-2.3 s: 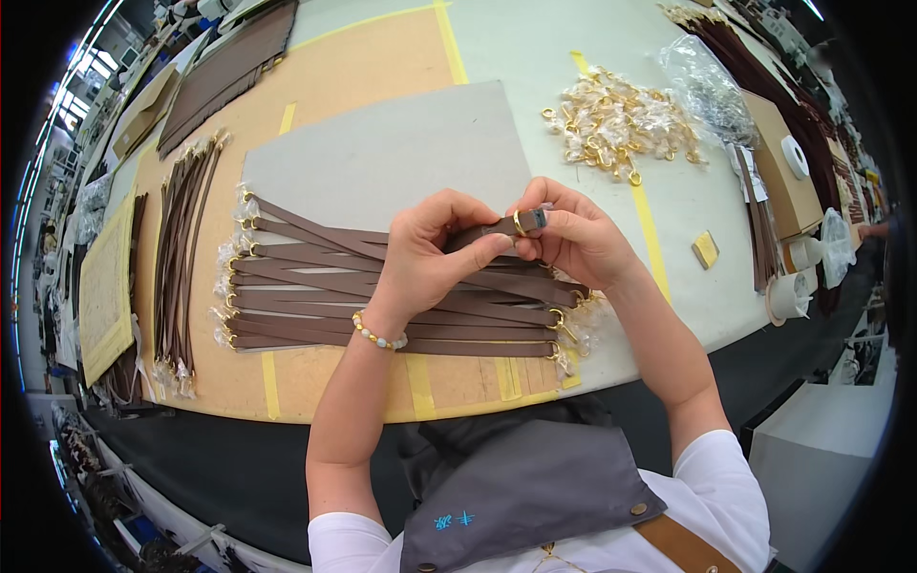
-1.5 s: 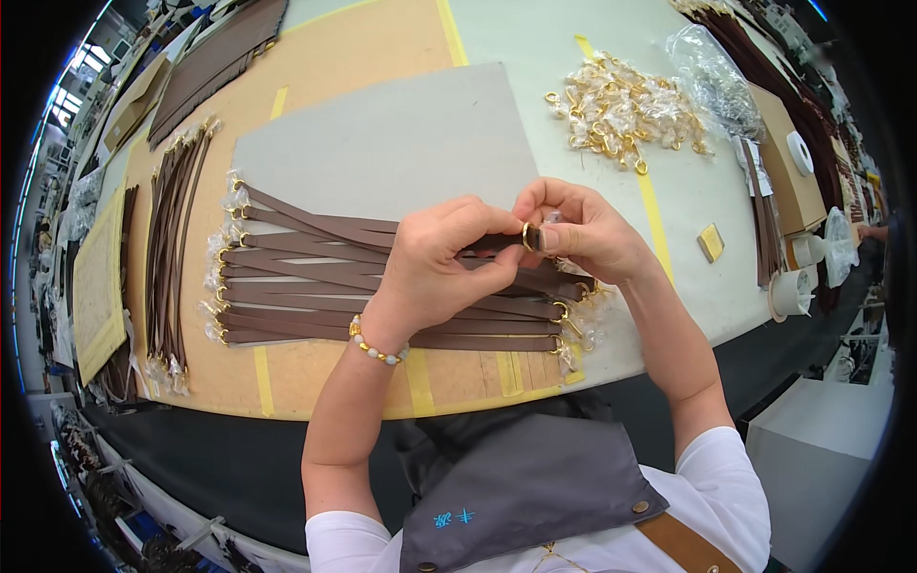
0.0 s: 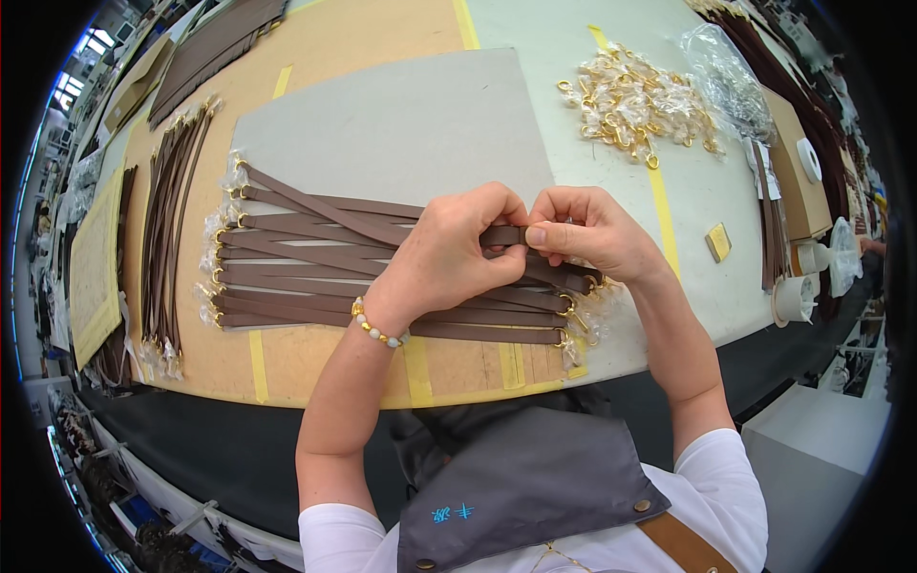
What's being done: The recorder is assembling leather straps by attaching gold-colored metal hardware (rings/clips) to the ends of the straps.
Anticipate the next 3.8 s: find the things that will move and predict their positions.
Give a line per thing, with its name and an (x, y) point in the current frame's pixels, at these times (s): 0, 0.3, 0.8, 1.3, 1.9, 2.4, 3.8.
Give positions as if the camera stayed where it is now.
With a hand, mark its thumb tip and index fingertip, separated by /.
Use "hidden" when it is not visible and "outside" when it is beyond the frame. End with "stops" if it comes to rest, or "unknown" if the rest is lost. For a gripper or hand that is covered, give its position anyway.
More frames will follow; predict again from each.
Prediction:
brown leather strap with gold clasps: (378, 231) (378, 231) (381, 230) (384, 227) (407, 211) (344, 213) hidden
gold swivel clasp: (539, 232) hidden hidden hidden (576, 229) hidden hidden
bunch of brown straps with gold clasps: (375, 278) (375, 278) (375, 278) (375, 278) (375, 278) (320, 311) (137, 202)
left hand: (515, 247)/(513, 224) (516, 246)/(511, 227) (520, 247)/(517, 226) (523, 249)/(518, 231) (522, 235)/(515, 217) (351, 199)/(322, 181) (147, 280)/(132, 290)
right hand: (530, 232)/(536, 239) (524, 235)/(534, 242) (530, 228)/(532, 239) (532, 235)/(550, 259) (630, 153)/(646, 136) (506, 344)/(477, 227) (171, 122)/(153, 98)

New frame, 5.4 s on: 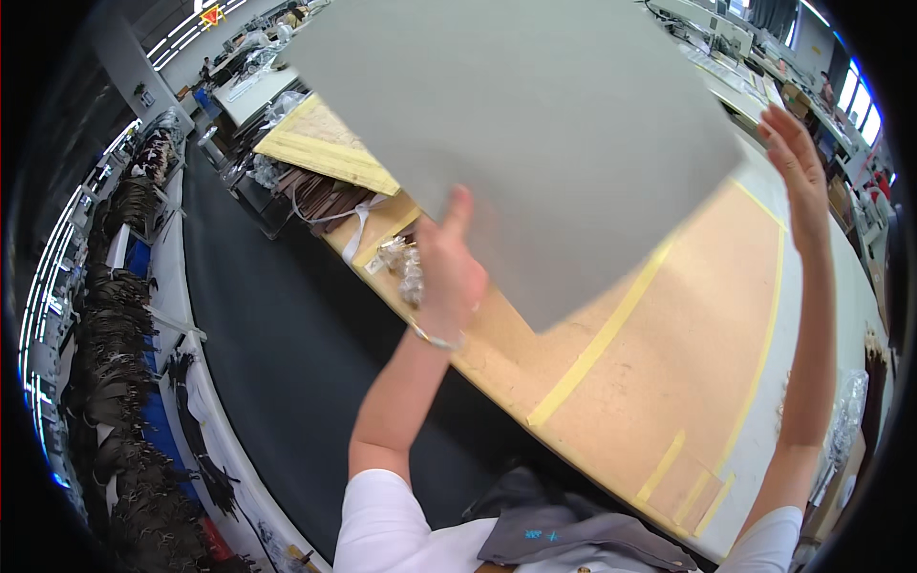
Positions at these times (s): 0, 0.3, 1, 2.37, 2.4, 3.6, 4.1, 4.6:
grey sheet: (523, 122) (401, 87) (369, 127) stops
left hand: (459, 186)/(459, 167) (351, 116)/(354, 114) (561, 209)/(556, 170) unknown
right hand: (773, 143)/(766, 114) (677, 272)/(670, 265) (703, 168)/(692, 179) (682, 122)/(673, 124) (685, 116)/(678, 117) (669, 121)/(664, 136) (618, 105)/(609, 118) (627, 108)/(628, 109)

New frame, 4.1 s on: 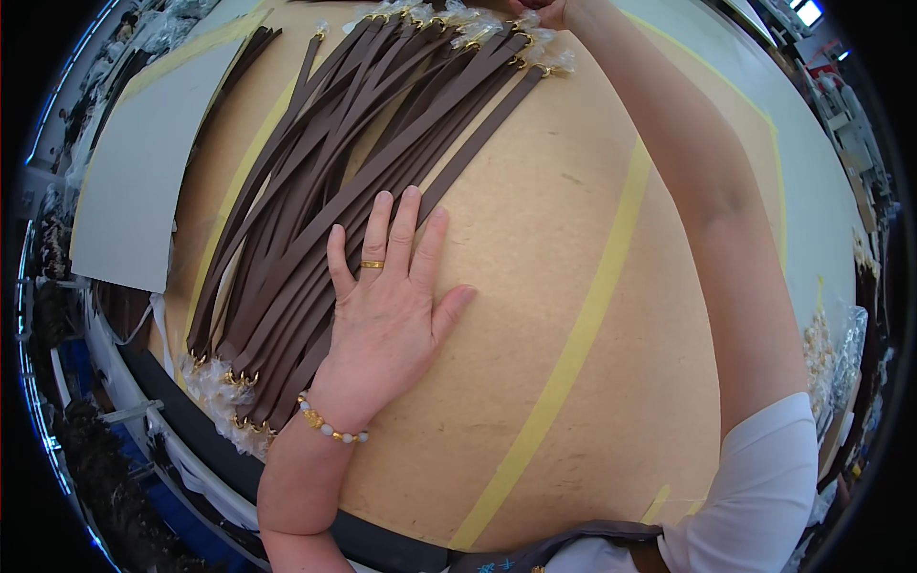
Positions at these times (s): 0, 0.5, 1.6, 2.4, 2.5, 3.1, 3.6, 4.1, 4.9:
board stacked with brown leather strips: hidden hidden (710, 123) (792, 424) (793, 429) (796, 397) (779, 361) (810, 445) (810, 445)
single brown leather strap: hidden hidden (824, 250) (790, 416) (791, 413) (806, 373) (799, 412) outside (674, 522)
left hand: (462, 288)/(431, 213) (474, 285)/(443, 206) (466, 253)/(419, 176) (467, 338)/(469, 279) (466, 353)/(464, 286) (533, 371)/(494, 312) (621, 414)/(659, 382) (740, 532)/(767, 534) (724, 498)/(736, 484)
right hand: outside outside (808, 313)/(803, 313) (741, 487)/(732, 486) (743, 482)/(735, 485) (759, 435)/(751, 432) (763, 474)/(760, 453) outside (790, 445)/(795, 433)

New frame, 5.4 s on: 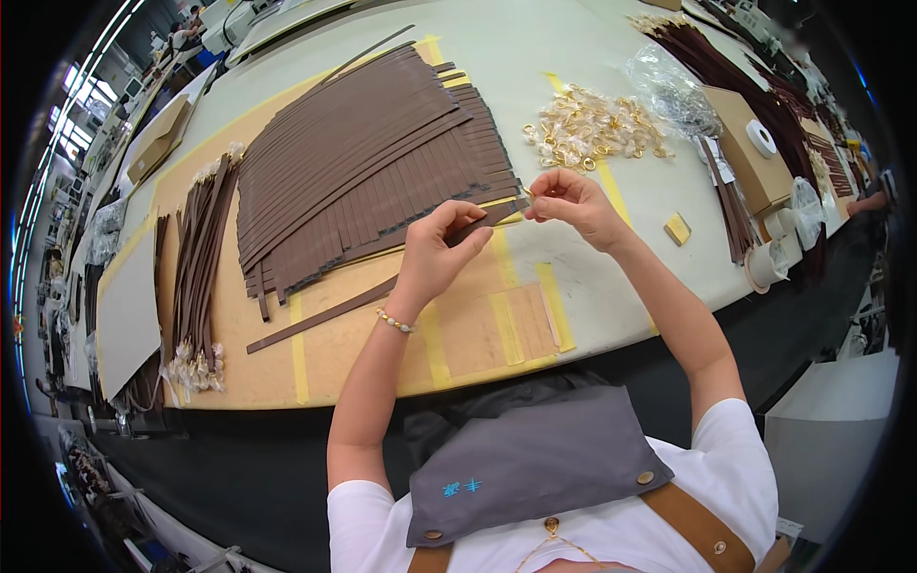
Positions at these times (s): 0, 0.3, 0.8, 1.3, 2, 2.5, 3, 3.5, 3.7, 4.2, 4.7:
gold swivel clasp: (527, 198) (492, 195) (492, 214) (487, 238) (505, 255) (501, 249) (502, 250) (507, 253) (505, 251) (498, 251) (494, 256)
left hand: (484, 234)/(477, 218) (466, 223)/(458, 210) (474, 232)/(464, 218) (481, 249)/(473, 234) (494, 270)/(489, 254) (491, 268)/(482, 256) stops
right hand: (538, 205)/(535, 197) (498, 207)/(499, 196) (501, 231)/(506, 215) (506, 227)/(491, 222) (501, 260)/(505, 265) (494, 252)/(503, 262) (494, 256)/(504, 263) (496, 261)/(503, 268) (495, 257)/(502, 267) stops

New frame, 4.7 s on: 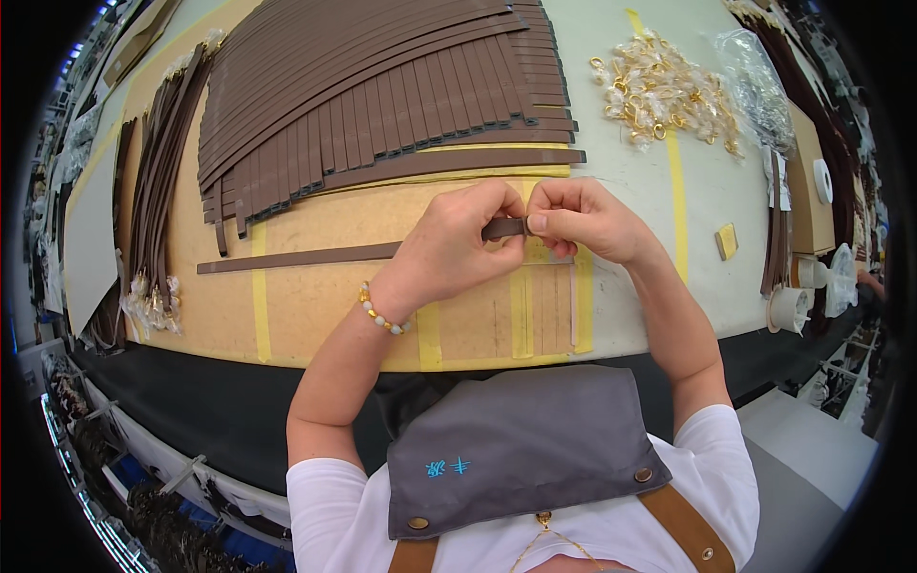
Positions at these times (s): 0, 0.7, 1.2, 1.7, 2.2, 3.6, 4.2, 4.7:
gold swivel clasp: (530, 225) (529, 226) (539, 222) (539, 226) (539, 217) (541, 240) (530, 236) (531, 234)
left hand: (518, 237)/(512, 220) (519, 238)/(510, 221) (518, 240)/(517, 216) (493, 237)/(509, 197) (510, 233)/(504, 212) (533, 253)/(535, 228) (519, 249)/(511, 227) (516, 250)/(507, 229)
right hand: (531, 222)/(540, 231) (529, 224)/(541, 233) (521, 223)/(524, 236) (535, 223)/(537, 237) (547, 201)/(521, 212) (543, 234)/(531, 241) (532, 232)/(541, 243) (531, 233)/(541, 243)

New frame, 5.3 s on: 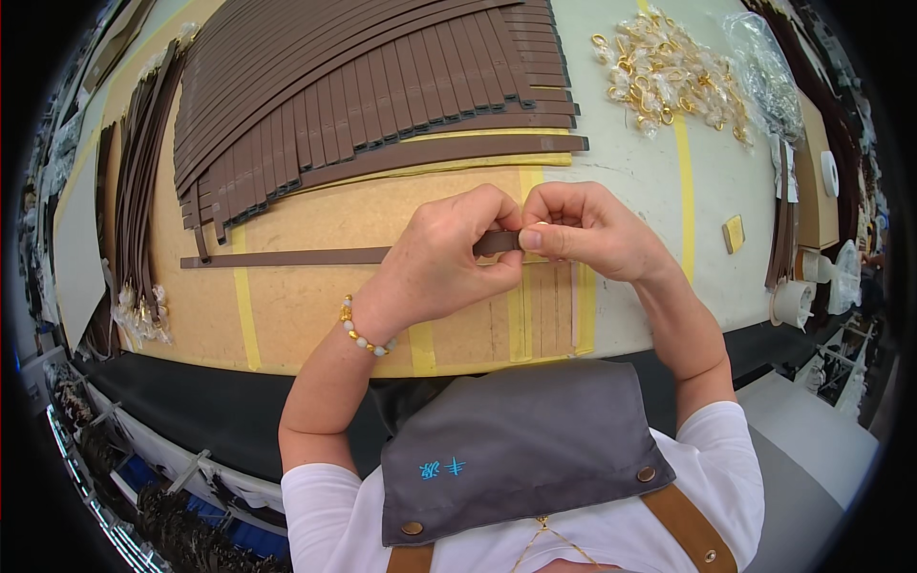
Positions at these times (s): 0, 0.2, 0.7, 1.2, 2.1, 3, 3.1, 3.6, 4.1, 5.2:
single brown leather strap: (365, 256) (365, 256) (354, 268) (361, 273) (372, 258) (378, 261) (378, 261) (385, 252) (378, 269) (378, 291)
gold swivel clasp: (533, 231) (537, 229) (546, 236) (539, 238) (549, 253) (548, 264) (551, 256) (573, 262) (563, 254) (528, 64)
left hand: (513, 249)/(505, 230) (514, 249)/(504, 231) (507, 248)/(496, 247) (515, 256)/(500, 263) (513, 270)/(499, 271) (522, 272)/(500, 278) (523, 267)/(505, 272) (511, 277)/(501, 272) (494, 291)/(473, 283) (463, 162)/(473, 159)
right hand: (526, 239)/(535, 245) (523, 239)/(529, 246) (524, 246)/(531, 250) (524, 256)/(534, 246) (541, 269)/(539, 253) (533, 282)/(539, 264) (537, 276)/(544, 257) (536, 282)/(557, 264) (538, 280)/(552, 285) (576, 156)/(524, 107)

